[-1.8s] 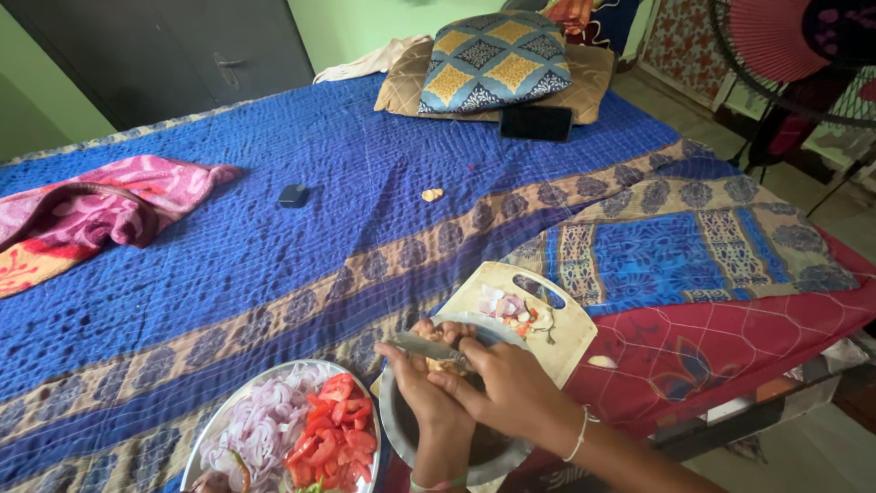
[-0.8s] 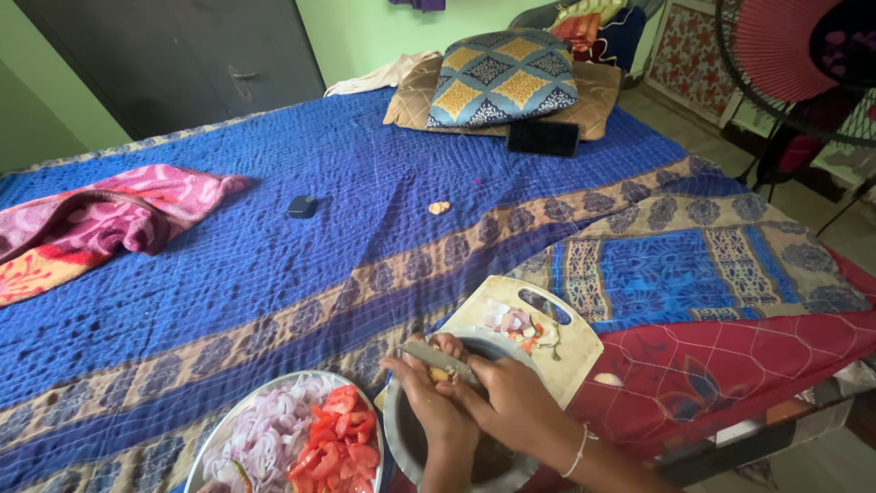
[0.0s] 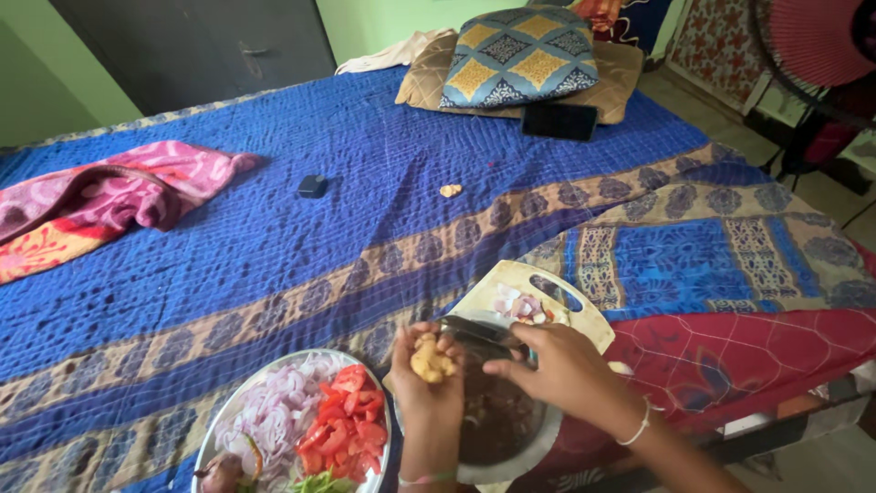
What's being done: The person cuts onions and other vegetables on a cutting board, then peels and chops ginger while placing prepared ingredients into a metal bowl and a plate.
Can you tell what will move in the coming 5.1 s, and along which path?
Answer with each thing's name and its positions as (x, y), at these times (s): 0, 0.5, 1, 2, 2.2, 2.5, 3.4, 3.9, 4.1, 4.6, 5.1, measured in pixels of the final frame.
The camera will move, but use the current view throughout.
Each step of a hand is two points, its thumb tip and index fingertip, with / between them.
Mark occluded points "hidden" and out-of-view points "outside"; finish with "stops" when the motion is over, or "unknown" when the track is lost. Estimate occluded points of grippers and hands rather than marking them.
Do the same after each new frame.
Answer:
small kitchen knife: (482, 333) (459, 354) (464, 380) (471, 366) (488, 334) (488, 339) (493, 325) (465, 355) (468, 358) stops
large knobby ginger piece: (430, 360) (457, 381) (459, 378) (460, 371) (465, 362) (471, 363) (453, 383) (471, 387) stops
left hand: (396, 331)/(417, 333) (416, 338)/(461, 342) (416, 339)/(462, 345) (406, 333)/(458, 336) (427, 340)/(444, 336) (468, 376)/(444, 343) (432, 372)/(449, 349) (443, 373)/(473, 363) (447, 373)/(475, 370) (451, 379)/(473, 358) (451, 377)/(475, 368)
right hand: (490, 364)/(520, 355) (471, 428)/(481, 363) (470, 423)/(504, 396) (476, 391)/(500, 381) (511, 333)/(534, 367) (508, 364)/(520, 354) (507, 365)/(522, 342) (469, 424)/(514, 381) (469, 420)/(511, 377) (476, 414)/(518, 391) (477, 417)/(514, 380)

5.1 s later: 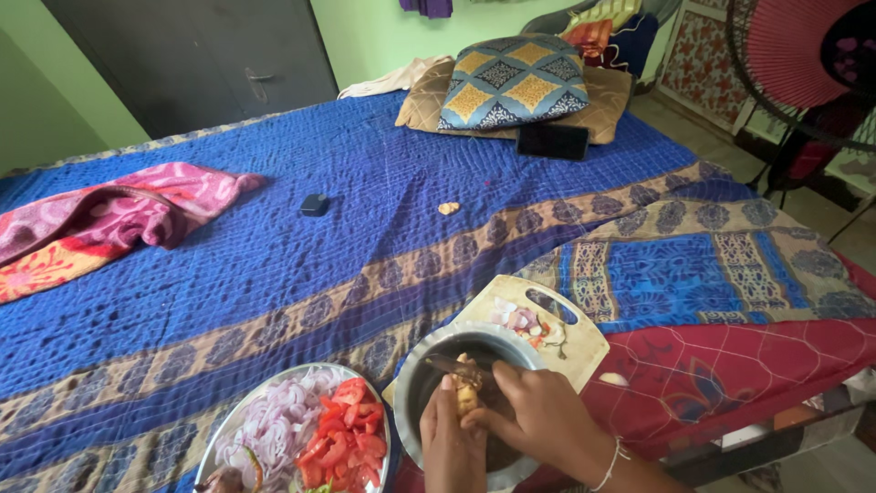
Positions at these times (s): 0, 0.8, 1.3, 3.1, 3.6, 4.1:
small kitchen knife: (461, 368) (458, 366) (464, 364) hidden hidden (561, 344)
large knobby ginger piece: (465, 392) (467, 400) (467, 395) hidden (528, 407) (548, 375)
left hand: (442, 383)/(466, 373) (442, 398)/(467, 388) (449, 400)/(470, 387) unknown

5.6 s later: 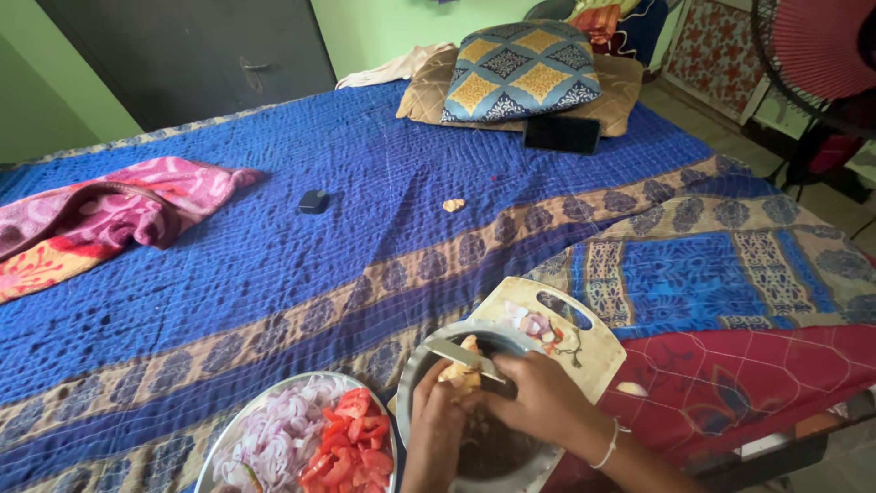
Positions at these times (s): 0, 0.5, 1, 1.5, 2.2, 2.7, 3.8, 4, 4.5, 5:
small kitchen knife: (468, 360) (476, 340) (479, 340) (459, 362) (460, 364) (471, 388) (462, 383) (468, 389) (469, 385) (488, 393)
large knobby ginger piece: (461, 371) (457, 371) (451, 359) (456, 379) (468, 385) (466, 379) (463, 376) (465, 376) (455, 372) (433, 370)
left hand: (450, 390)/(451, 361) (456, 379)/(454, 351) (432, 355)/(436, 333) (421, 335)/(448, 351) (443, 331)/(462, 356) (447, 333)/(468, 366) (418, 321)/(462, 361) (420, 322)/(465, 364) (409, 333)/(453, 362) (387, 339)/(423, 357)
right hand: (472, 401)/(493, 380) (492, 367)/(497, 380) (506, 355)/(500, 340) (463, 427)/(471, 371) (473, 434)/(493, 375) (485, 439)/(510, 408) (474, 432)/(489, 382) (478, 438)/(497, 403) (479, 411)/(499, 379) (491, 420)/(511, 383)

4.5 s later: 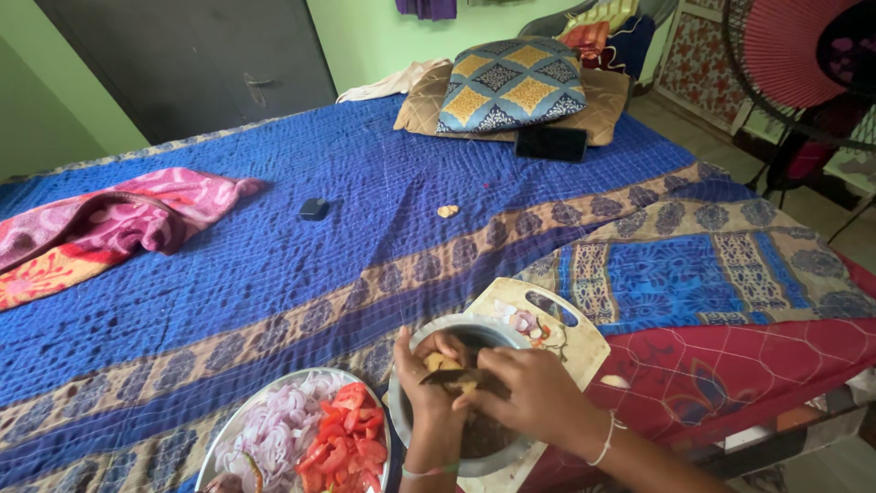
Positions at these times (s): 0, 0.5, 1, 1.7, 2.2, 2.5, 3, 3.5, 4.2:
small kitchen knife: (457, 377) (476, 384) (496, 349) (446, 338) (446, 337) (441, 340) (442, 357) (447, 353) (454, 348)
large knobby ginger piece: (446, 367) (424, 365) (412, 356) (441, 368) (444, 364) (445, 364) (446, 370) (450, 368) (457, 376)
left hand: (402, 330)/(444, 357) (381, 335)/(415, 352) (388, 355)/(405, 335) (417, 364)/(441, 338) (426, 365)/(446, 336) (428, 371)/(443, 342) (436, 379)/(444, 341) (430, 375)/(450, 348) (448, 379)/(464, 348)
right hand: (466, 401)/(486, 372) (478, 410)/(498, 375) (483, 389)/(512, 358) (471, 359)/(484, 379) (472, 365)/(474, 368) (469, 375)/(473, 371) (470, 382)/(464, 390) (475, 378)/(480, 367) (472, 375)/(464, 393)

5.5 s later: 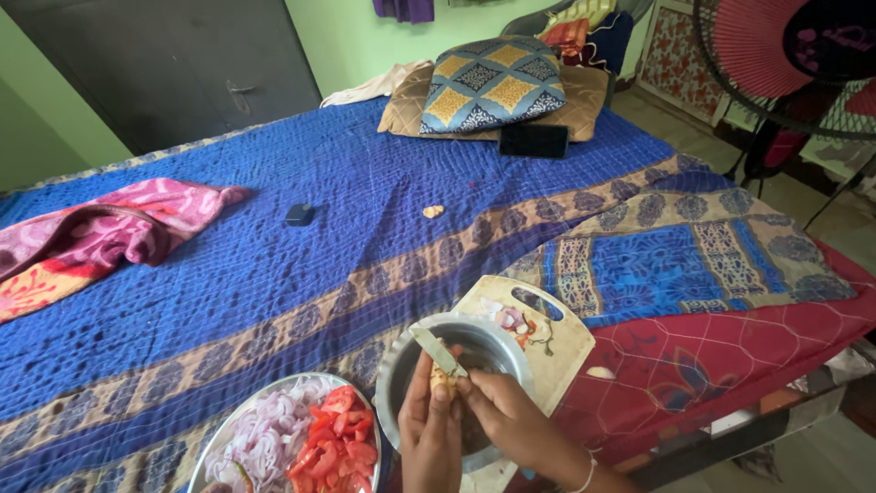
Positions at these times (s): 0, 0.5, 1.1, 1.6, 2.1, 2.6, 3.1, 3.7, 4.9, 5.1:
small kitchen knife: (442, 353) (441, 352) (469, 338) (429, 375) (428, 383) (430, 382) (425, 390) (428, 382) (442, 348) (456, 345)
large knobby ginger piece: (446, 379) (437, 369) (415, 383) (422, 400) (423, 410) (426, 413) (423, 406) (428, 395) (400, 374) (407, 384)
left hand: (442, 384)/(435, 348) (426, 377)/(424, 351) (392, 380)/(410, 364) (407, 385)/(425, 372) (371, 410)/(430, 377) (376, 415)/(433, 385) (365, 412)/(430, 377) (374, 399)/(431, 368) (378, 365)/(391, 337) (384, 373)/(404, 350)
right hand: (459, 380)/(451, 397) (466, 378)/(464, 389) (471, 379)/(508, 370) (428, 456)/(467, 407) (423, 453)/(465, 399) (422, 453)/(456, 396) (415, 445)/(427, 421) (420, 435)/(431, 405) (461, 367)/(488, 371) (454, 409)/(474, 369)

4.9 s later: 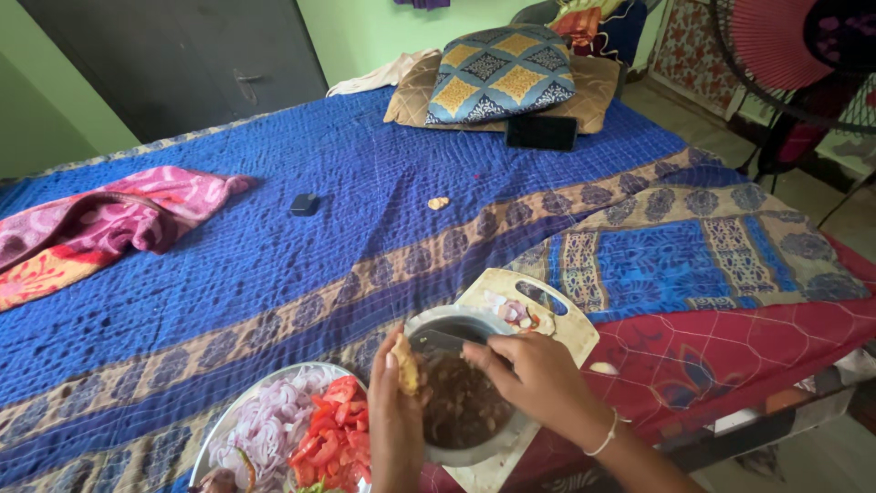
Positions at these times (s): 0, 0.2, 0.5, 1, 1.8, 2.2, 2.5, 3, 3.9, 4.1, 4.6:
small kitchen knife: (449, 341) (464, 338) (420, 360) (428, 375) (418, 400) (426, 400) (455, 358) (437, 355) (447, 358) (444, 368) (456, 348)
large knobby ginger piece: (407, 366) (413, 376) (427, 396) (431, 399) (421, 381) (420, 382) (405, 382) (414, 391) (449, 384) (452, 384) (410, 373)
left hand: (385, 356)/(398, 329) (390, 364)/(411, 342) (402, 365)/(433, 357) (430, 381)/(442, 366) (379, 382)/(420, 363) (380, 366)/(406, 361) (368, 368)/(393, 341) (379, 370)/(404, 360) (428, 378)/(437, 364) (428, 379)/(436, 362) (393, 382)/(397, 361)
right hand: (468, 360)/(496, 365) (461, 402)/(482, 362) (432, 451)/(468, 384) (429, 441)/(475, 397) (426, 421)/(463, 428) (436, 416)/(463, 428) (473, 361)/(503, 378) (448, 422)/(474, 381) (452, 392)/(485, 386) (454, 387)/(483, 395) (470, 365)/(490, 365)

